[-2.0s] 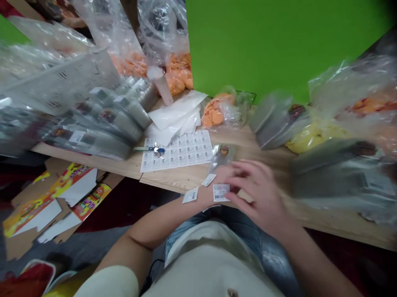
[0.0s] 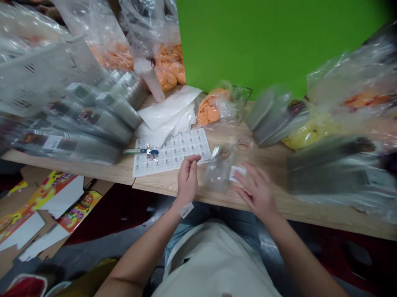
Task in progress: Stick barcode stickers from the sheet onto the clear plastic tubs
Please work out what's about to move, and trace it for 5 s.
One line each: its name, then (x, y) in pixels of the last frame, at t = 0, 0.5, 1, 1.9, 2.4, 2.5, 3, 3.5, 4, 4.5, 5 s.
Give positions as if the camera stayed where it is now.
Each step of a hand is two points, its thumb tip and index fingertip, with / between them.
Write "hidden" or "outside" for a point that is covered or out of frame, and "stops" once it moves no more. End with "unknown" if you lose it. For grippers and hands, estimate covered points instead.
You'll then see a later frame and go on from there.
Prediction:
white barcode sticker: hidden (228, 186) (224, 203) (227, 191) (220, 195) (219, 195) (219, 199) (218, 198) (217, 190) (241, 170) (221, 176)
white barcode sticker: hidden (201, 201) (187, 207) (152, 223) (145, 229) (145, 229) (139, 228) (138, 227) (166, 234) (171, 226) hidden
white barcode sticker: (186, 210) (219, 216) hidden hidden hidden hidden hidden hidden hidden hidden (185, 211)
left hand: (199, 163)/(203, 159) (267, 193)/(265, 196) unknown
right hand: (243, 187)/(242, 172) (258, 194)/(254, 179) (239, 193)/(237, 194) (233, 194)/(229, 193) (245, 197)/(243, 183) (243, 196)/(240, 189) (230, 201)/(228, 202) (230, 206)/(229, 207) (226, 190)/(227, 188) (242, 170)/(245, 160) (224, 172)/(227, 160)

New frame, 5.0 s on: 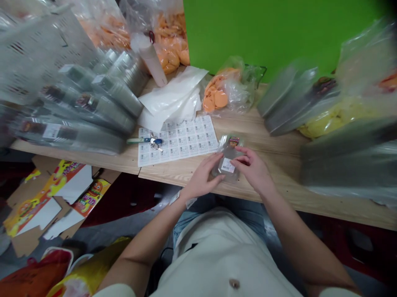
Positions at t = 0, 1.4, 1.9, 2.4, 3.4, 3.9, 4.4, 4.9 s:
clear plastic tub: (228, 158) outside hidden hidden hidden hidden hidden hidden
clear plastic tub: hidden (232, 155) (232, 155) (232, 155) (230, 157) (230, 156) (230, 157) outside
white barcode sticker: (228, 166) (376, 162) hidden hidden hidden hidden hidden hidden
white barcode sticker: hidden hidden (206, 194) (231, 168) (228, 165) (229, 165) (229, 167) outside
white barcode sticker: (190, 202) (189, 201) hidden hidden (193, 203) (199, 202) (205, 195) (203, 200)
left hand: (224, 179)/(224, 156) (206, 155)/(211, 151) (277, 189)/(272, 192) (229, 172)/(240, 170) (227, 178)/(227, 156) (225, 168)/(227, 157) (219, 157)/(223, 150) (228, 161)/(233, 159)
right hand: (231, 162)/(234, 149) (353, 181)/(393, 148) (263, 171)/(260, 162) (243, 172)/(238, 172) (233, 162)/(237, 152) (232, 164)/(236, 151) (226, 178)/(230, 157) outside

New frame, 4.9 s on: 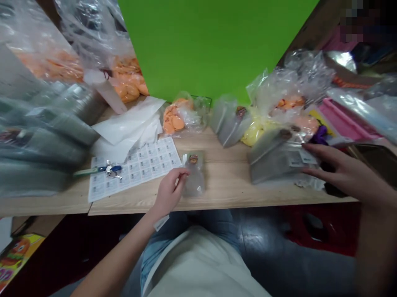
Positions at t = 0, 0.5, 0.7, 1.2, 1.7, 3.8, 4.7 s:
barcode sticker sheet: (135, 169) (135, 169) (135, 169) (135, 169) (135, 169) (130, 170) (131, 181)
keys with green strap: (108, 169) (108, 169) (108, 169) (108, 169) (108, 169) (98, 173) (125, 161)
clear plastic tub: (193, 173) (181, 163) (181, 163) (188, 175) (189, 175) hidden hidden
white barcode sticker: (161, 222) (180, 204) (163, 215) (192, 183) (191, 183) hidden hidden
left hand: (183, 177)/(188, 174) (206, 168)/(209, 164) (198, 168)/(201, 164) (189, 195)/(187, 173) (187, 184)/(187, 173) (111, 177)/(112, 168) (111, 169)/(113, 170)

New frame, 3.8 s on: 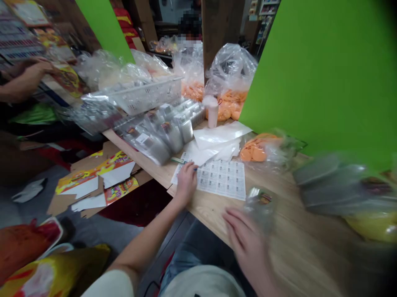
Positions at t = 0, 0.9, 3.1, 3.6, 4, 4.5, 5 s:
barcode sticker sheet: (212, 177) (209, 186) (264, 204) stops
keys with green strap: (188, 164) (203, 164) (208, 168) stops
stack of clear plastic tubs: (318, 181) (318, 181) (352, 177) (301, 223) (272, 216) (267, 205) (268, 206)
left hand: (195, 173)/(198, 167) (195, 166)/(194, 166) (386, 170)/(364, 174) (285, 200)/(311, 194) (291, 199)/(321, 204) (270, 175)/(267, 175) (244, 207)/(242, 198)

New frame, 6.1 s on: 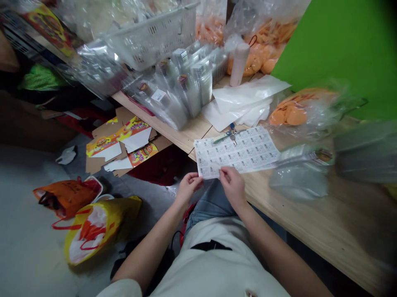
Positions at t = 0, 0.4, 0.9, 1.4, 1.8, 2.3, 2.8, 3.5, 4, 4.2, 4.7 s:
barcode sticker sheet: (236, 153) (241, 160) (244, 158) (235, 159) (231, 162) (231, 164) (232, 159) (230, 164) (230, 160) (229, 158) (226, 160)
white barcode sticker: hidden hidden hidden hidden hidden hidden hidden (242, 178) (200, 200) (200, 202) (197, 196)
left hand: (202, 177)/(198, 177) (216, 187)/(213, 191) (218, 186)/(220, 192) (217, 185)/(220, 189) (217, 186)/(219, 190) (208, 182)/(208, 186) (211, 187)/(213, 189) (212, 188)/(213, 191) (212, 188)/(212, 191) (213, 189)/(213, 189) (211, 186)/(211, 183)
right hand: (222, 175)/(217, 171) (222, 190)/(217, 183) (224, 192)/(219, 186) (223, 187)/(223, 184) (224, 188)/(222, 185) (218, 194)/(214, 190) (218, 188)/(217, 190) (236, 185)/(233, 183) (219, 188)/(214, 183) (217, 187)/(211, 184) (217, 191)/(207, 181)

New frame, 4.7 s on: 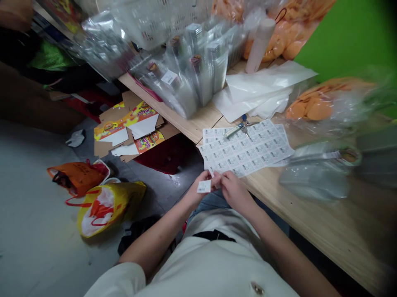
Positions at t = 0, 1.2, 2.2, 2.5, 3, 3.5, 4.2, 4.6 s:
white barcode sticker: (204, 186) (203, 189) (199, 184) (198, 182) (199, 174) (202, 172) (200, 165) (200, 167)
white barcode sticker: hidden (196, 174) (194, 168) (188, 167) (189, 160) (192, 160) (196, 151) (191, 152)
white barcode sticker: hidden hidden (185, 185) (182, 188) (182, 178) (186, 177) (183, 165) (183, 168)
left hand: (219, 177)/(218, 174) (216, 178)/(213, 174) (204, 168)/(206, 166) (207, 172)/(205, 166) (209, 164)/(207, 164) (210, 164)/(209, 161) (215, 159)/(215, 159) (212, 159)/(211, 150)
right hand: (224, 183)/(214, 172) (208, 188)/(204, 168) (191, 202)/(186, 191) (218, 166)/(215, 151) (208, 159)/(207, 160) (194, 194)/(184, 195) (216, 156)/(214, 153) (244, 141)/(239, 138)

